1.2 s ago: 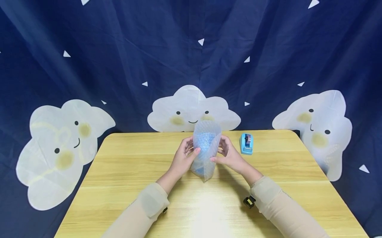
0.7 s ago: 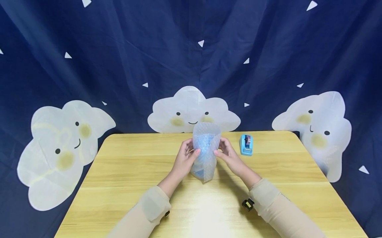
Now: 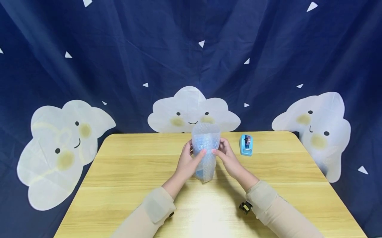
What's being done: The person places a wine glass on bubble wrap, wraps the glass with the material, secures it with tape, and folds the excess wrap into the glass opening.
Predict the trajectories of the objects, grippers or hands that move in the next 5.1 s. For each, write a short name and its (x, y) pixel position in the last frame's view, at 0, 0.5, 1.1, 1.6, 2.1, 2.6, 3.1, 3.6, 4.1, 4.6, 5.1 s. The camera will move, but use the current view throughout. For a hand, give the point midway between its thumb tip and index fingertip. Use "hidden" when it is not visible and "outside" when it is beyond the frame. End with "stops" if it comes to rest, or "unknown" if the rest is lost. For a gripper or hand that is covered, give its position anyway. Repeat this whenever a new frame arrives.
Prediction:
left hand: (199, 144) (199, 144) (200, 144) (200, 143) (200, 142) (201, 142) (200, 143) (201, 145) (201, 146) (202, 149) (203, 152)
right hand: (213, 145) (211, 142) (210, 141) (210, 142) (210, 141) (209, 144) (208, 148) (208, 150) (208, 152) (210, 155) (212, 155)

